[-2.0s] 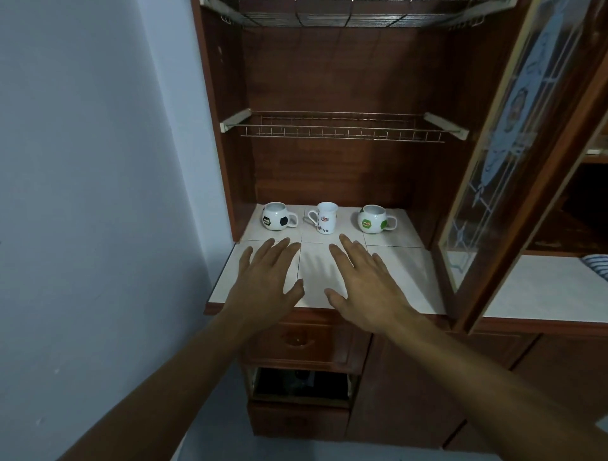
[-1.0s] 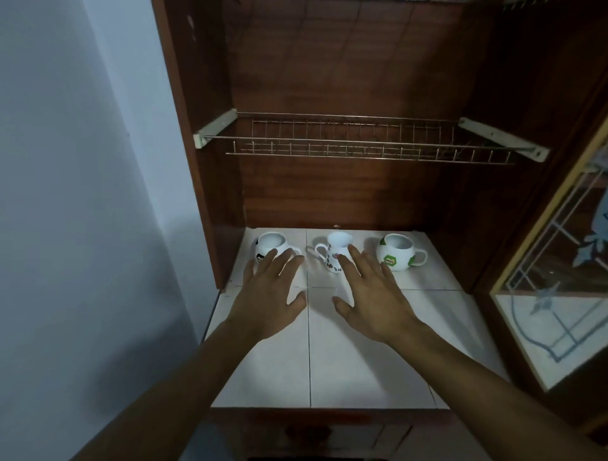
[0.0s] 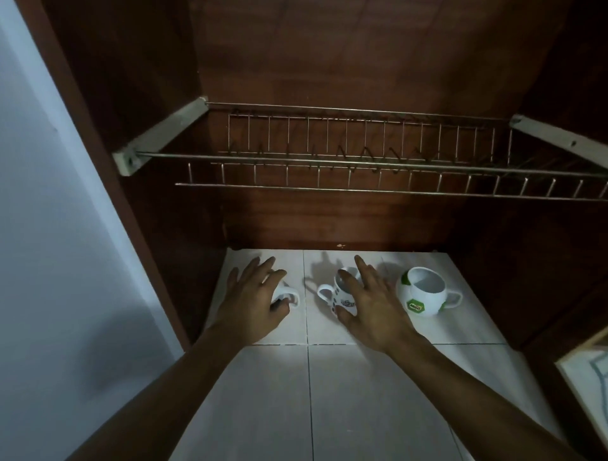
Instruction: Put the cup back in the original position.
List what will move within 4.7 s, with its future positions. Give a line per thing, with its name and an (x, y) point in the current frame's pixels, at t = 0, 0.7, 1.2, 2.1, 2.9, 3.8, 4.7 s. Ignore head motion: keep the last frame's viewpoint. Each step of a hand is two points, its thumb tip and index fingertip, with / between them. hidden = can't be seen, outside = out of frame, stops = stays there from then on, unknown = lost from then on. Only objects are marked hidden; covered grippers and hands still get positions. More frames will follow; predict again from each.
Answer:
round white mug with black soccer-ball patches: (275, 293) (268, 289) (268, 289) (274, 290) (297, 312) (294, 395) outside
tall white printed mug: (346, 293) (343, 290) (346, 293) (354, 297) (389, 326) (456, 418) outside
left hand: (285, 301)/(282, 274) (288, 300)/(269, 269) (288, 302)/(269, 269) (294, 305)/(275, 262) (328, 333)/(298, 273) (340, 434)/(292, 320) outside
right hand: (334, 306)/(339, 269) (326, 292)/(338, 261) (329, 299)/(339, 268) (336, 301)/(351, 260) (365, 335)/(379, 281) (429, 437)/(444, 345) outside

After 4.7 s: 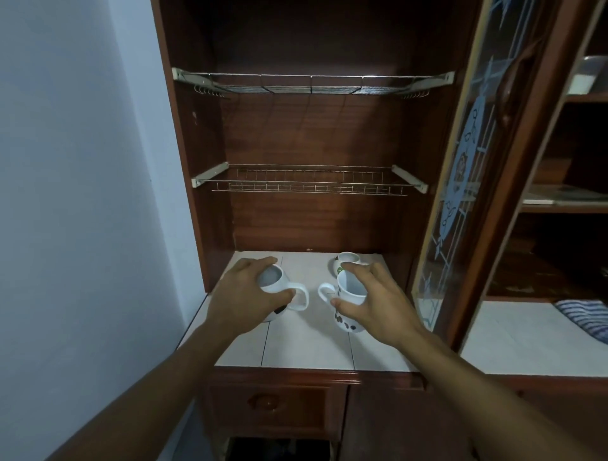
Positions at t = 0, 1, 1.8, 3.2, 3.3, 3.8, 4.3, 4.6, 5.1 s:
round white mug with black soccer-ball patches: (273, 289) (419, 353) (548, 349) (530, 282) (525, 278) (486, 266) (461, 256) (449, 253) (430, 252)
tall white printed mug: (351, 299) (515, 356) outside (577, 294) (570, 291) (533, 273) (504, 264) (488, 262) (471, 259)
left hand: (291, 291)/(271, 258) (456, 359)/(401, 303) (580, 351)/(523, 299) (549, 282)/(515, 255) (544, 277)/(510, 252) (502, 265)/(473, 244) (474, 256)/(451, 238) (462, 253)/(440, 239) (442, 251)/(422, 239)
right hand: (332, 297)/(344, 262) (516, 362)/(512, 305) outside (584, 293)/(577, 264) (577, 289)/(569, 261) (537, 268)/(532, 246) (506, 258)/(504, 240) (490, 257)/(488, 239) (471, 254)/(470, 237)

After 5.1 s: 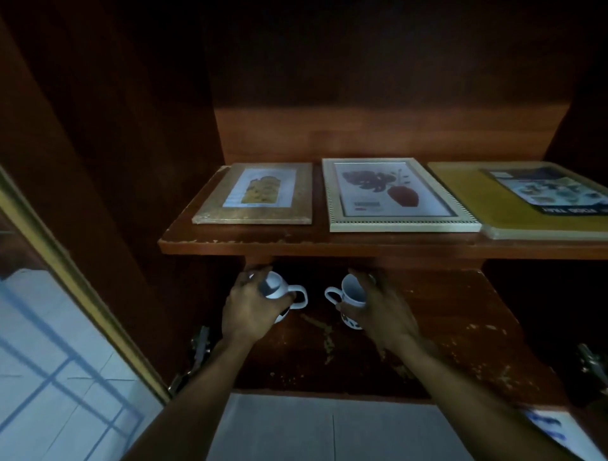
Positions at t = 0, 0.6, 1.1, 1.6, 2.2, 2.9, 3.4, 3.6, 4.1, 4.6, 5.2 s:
left hand: (292, 294)/(269, 266) (292, 295)/(269, 267) (289, 294)/(271, 268) (313, 321)/(304, 273) (337, 356)/(333, 301) outside/(344, 411) outside outside unknown
right hand: (338, 303)/(351, 265) (334, 298)/(346, 259) (335, 296)/(351, 251) (349, 305)/(362, 254) (368, 360)/(376, 297) outside/(433, 412) outside outside unknown

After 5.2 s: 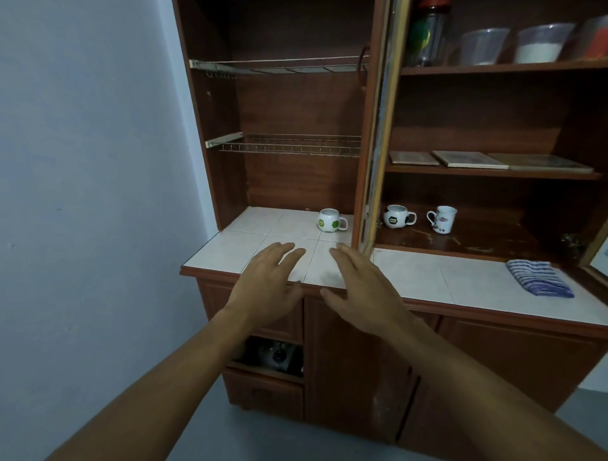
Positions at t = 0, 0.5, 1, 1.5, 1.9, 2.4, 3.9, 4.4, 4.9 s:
left hand: (295, 285)/(299, 251) (282, 269)/(281, 240) (265, 248)/(268, 224) (275, 237)/(277, 214) (277, 225)/(282, 209) (292, 220)/(298, 204) (331, 214)/(335, 209) (330, 211)/(335, 210) (326, 205)/(332, 202)
right hand: (321, 286)/(330, 244) (298, 271)/(307, 234) (278, 248)/(294, 219) (286, 236)/(302, 210) (290, 225)/(306, 204) (302, 218)/(316, 200) (317, 224)/(334, 211) (316, 222)/(335, 212) (311, 214)/(330, 203)

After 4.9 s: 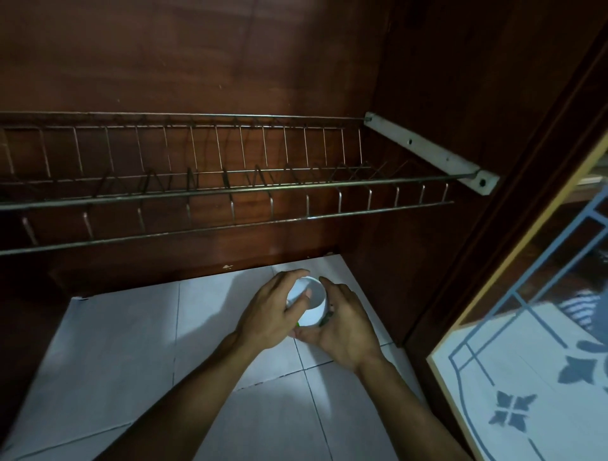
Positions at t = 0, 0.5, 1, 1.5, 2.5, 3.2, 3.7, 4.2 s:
round white mug with green patches: (308, 301) (313, 303) (322, 328) (339, 423) outside hidden hidden hidden
left hand: (307, 292)/(308, 273) (309, 287)/(311, 265) (318, 310)/(315, 279) (329, 384)/(314, 341) outside unknown
right hand: (285, 333)/(309, 279) (293, 338)/(315, 274) (293, 374)/(322, 289) outside/(326, 375) unknown

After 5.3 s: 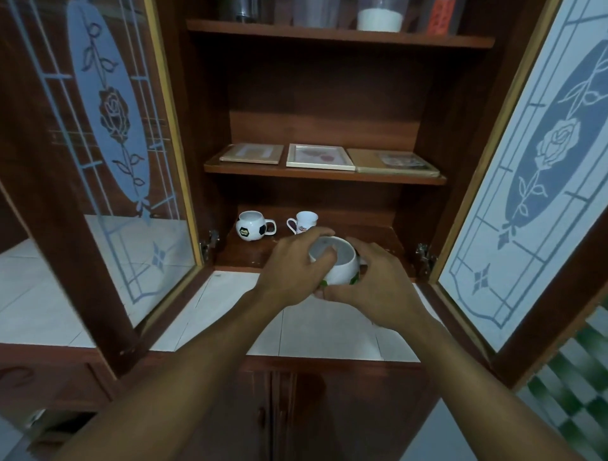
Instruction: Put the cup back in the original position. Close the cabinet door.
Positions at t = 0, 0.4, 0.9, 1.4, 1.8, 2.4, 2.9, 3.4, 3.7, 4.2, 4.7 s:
round white mug with green patches: (335, 262) (356, 245) (374, 235) (365, 226) (361, 225) (360, 227) stops
left hand: (331, 247)/(333, 232) (352, 233)/(354, 220) (370, 225)/(371, 216) (365, 219)/(365, 210) (361, 220)/(359, 210) (360, 223)/(357, 215) (361, 222)/(357, 215) (356, 225)/(357, 211) (348, 233)/(351, 217) (341, 240)/(343, 218) (342, 227)/(341, 204)
right hand: (314, 291)/(330, 244) (340, 264)/(354, 228) (362, 251)/(370, 221) (354, 241)/(363, 215) (351, 238)/(360, 215) (353, 239)/(360, 219) (352, 239)/(362, 219) (361, 234)/(367, 213) (361, 241)/(368, 213) (361, 246)/(369, 212) (361, 234)/(369, 194)

